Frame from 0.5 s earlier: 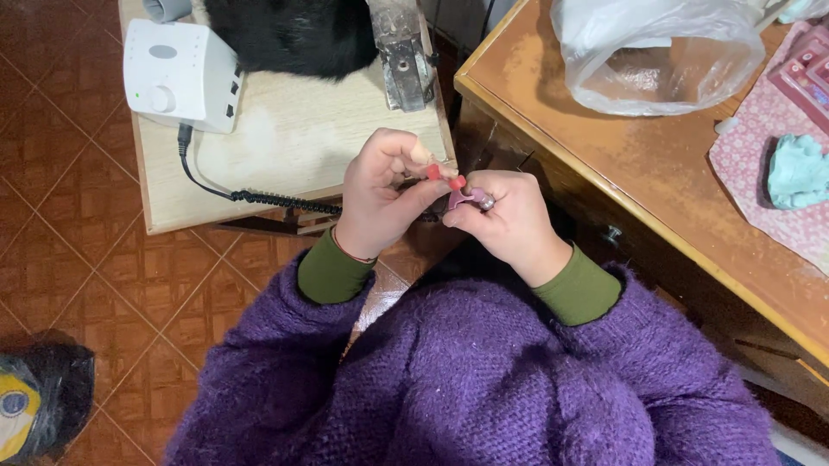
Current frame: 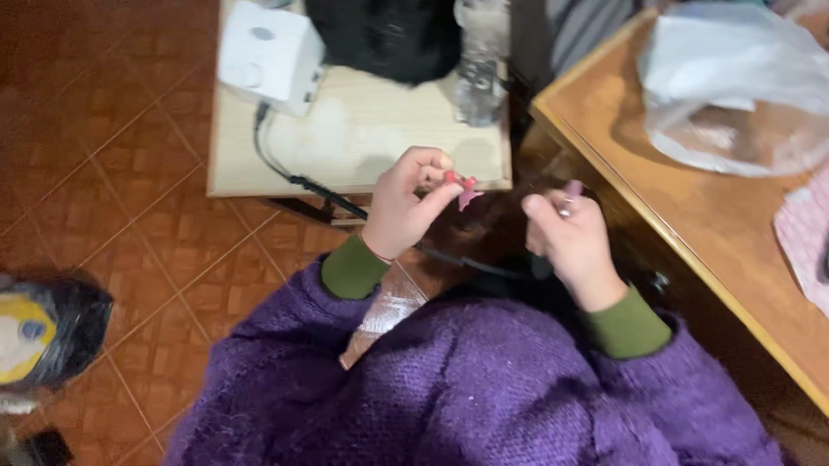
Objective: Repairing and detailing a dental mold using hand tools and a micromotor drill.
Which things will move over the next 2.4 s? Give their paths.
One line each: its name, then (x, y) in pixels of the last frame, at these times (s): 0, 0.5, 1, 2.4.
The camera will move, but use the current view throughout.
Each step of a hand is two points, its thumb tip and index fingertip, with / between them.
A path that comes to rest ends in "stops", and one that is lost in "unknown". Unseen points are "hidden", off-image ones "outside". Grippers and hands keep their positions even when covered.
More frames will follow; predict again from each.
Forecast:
pink and red dental mold piece: (462, 186) (319, 128) (326, 130) (494, 238)
micromotor drill handpiece with pink bit: (556, 230) (534, 248) (537, 246) (536, 191)
left hand: (451, 183)/(441, 161) (308, 120)/(314, 120) (314, 122)/(321, 123) (488, 244)/(484, 218)
right hand: (529, 201)/(542, 229) (506, 228)/(522, 238) (510, 219)/(523, 232) (531, 152)/(530, 161)

